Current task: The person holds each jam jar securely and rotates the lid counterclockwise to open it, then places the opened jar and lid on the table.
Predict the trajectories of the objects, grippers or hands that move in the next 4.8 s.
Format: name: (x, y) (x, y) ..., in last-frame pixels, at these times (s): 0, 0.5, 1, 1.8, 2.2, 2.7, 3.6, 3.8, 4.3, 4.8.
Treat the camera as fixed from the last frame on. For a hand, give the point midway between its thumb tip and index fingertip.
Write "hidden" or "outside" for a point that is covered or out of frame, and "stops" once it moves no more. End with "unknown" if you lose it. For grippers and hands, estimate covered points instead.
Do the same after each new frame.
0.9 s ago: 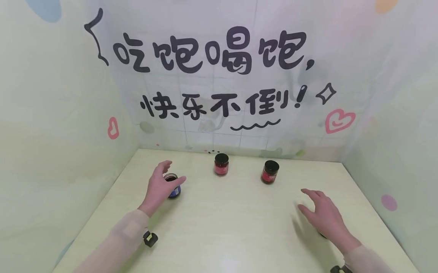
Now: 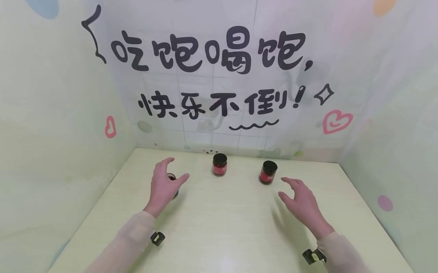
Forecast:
left hand: (175, 166) (180, 164) (187, 163) (198, 164) (203, 165) (210, 164) (214, 164) stops
right hand: (275, 184) (266, 176) (256, 169) (250, 161) (247, 157) (243, 159) (234, 166) stops

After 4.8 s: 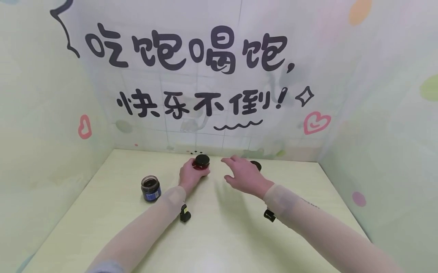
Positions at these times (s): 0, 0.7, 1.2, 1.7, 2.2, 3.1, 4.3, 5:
pink-labeled jam jar: (201, 165) (200, 166) (202, 171) (205, 175) (206, 181) (211, 187) (211, 190) (208, 193)
black lid with white underside: (203, 159) (203, 160) (207, 165) (212, 169) (213, 174) (219, 180) stops
left hand: (199, 166) (198, 166) (202, 171) (204, 174) (207, 180) (213, 187) (212, 192) (210, 194)
right hand: (217, 168) (212, 165) (212, 163) (213, 164) (208, 167) (210, 175) (207, 177) (204, 181)

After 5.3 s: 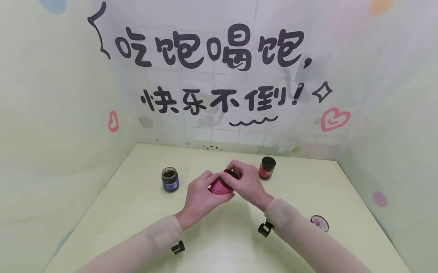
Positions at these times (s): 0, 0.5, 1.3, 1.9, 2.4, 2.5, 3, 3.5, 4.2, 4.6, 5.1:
pink-labeled jam jar: (221, 185) (221, 186) (220, 190) (220, 190) (219, 191) (220, 191) (221, 192) (222, 195) (222, 197) (221, 198) (220, 200)
black lid with white underside: (230, 177) (230, 178) (228, 183) (228, 184) (228, 184) (228, 185) (230, 186) (232, 188) (231, 191) (230, 193) (228, 193)
left hand: (223, 187) (222, 188) (221, 191) (220, 191) (220, 191) (220, 191) (221, 193) (221, 195) (221, 199) stops
right hand: (217, 174) (218, 175) (221, 180) (220, 181) (220, 182) (220, 182) (222, 183) (221, 179) (221, 187) (219, 187) (217, 190)

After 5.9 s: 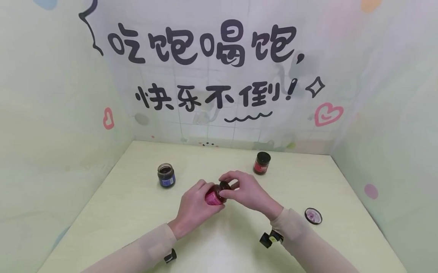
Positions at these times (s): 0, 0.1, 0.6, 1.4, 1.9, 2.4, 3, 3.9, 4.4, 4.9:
pink-labeled jam jar: (216, 196) (215, 195) (216, 198) (213, 200) (212, 201) (209, 201) (205, 198) (193, 195) (184, 194) (177, 195)
black lid with white underside: (224, 189) (224, 189) (225, 192) (223, 194) (222, 194) (222, 192) (231, 194) (255, 191) (264, 193) (274, 193)
left hand: (214, 197) (215, 196) (216, 199) (213, 202) (213, 203) (211, 202) (203, 198) (191, 195) (183, 195) (176, 195)
right hand: (214, 187) (214, 185) (216, 188) (214, 193) (213, 193) (213, 192) (222, 195) (241, 194) (257, 195) (270, 197)

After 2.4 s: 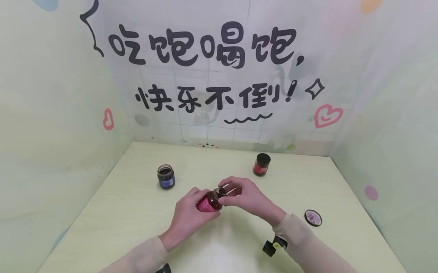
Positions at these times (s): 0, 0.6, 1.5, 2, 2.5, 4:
pink-labeled jam jar: (209, 202) (205, 199) (193, 196) (184, 195) (177, 196) (173, 196)
black lid with white underside: (222, 193) (230, 194) (251, 190) (259, 189) (268, 188) (293, 187)
left hand: (211, 203) (203, 199) (191, 196) (183, 196) (176, 196) (172, 196)
right hand: (213, 193) (222, 196) (241, 195) (257, 196) (270, 199) (289, 194)

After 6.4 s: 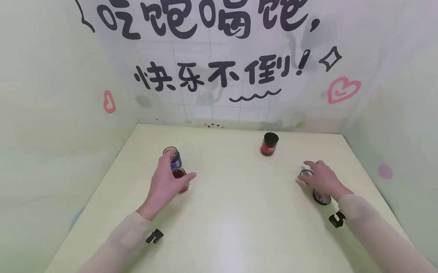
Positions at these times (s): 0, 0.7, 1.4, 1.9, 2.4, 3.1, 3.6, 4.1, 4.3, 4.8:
left hand: (179, 161) (205, 153) (226, 150) (242, 144) (251, 140) (259, 140) (263, 144) (266, 143) (267, 146) (267, 147)
right hand: (295, 170) (286, 155) (281, 151) (282, 150) (281, 153) (277, 158) (279, 172) (275, 185) stops

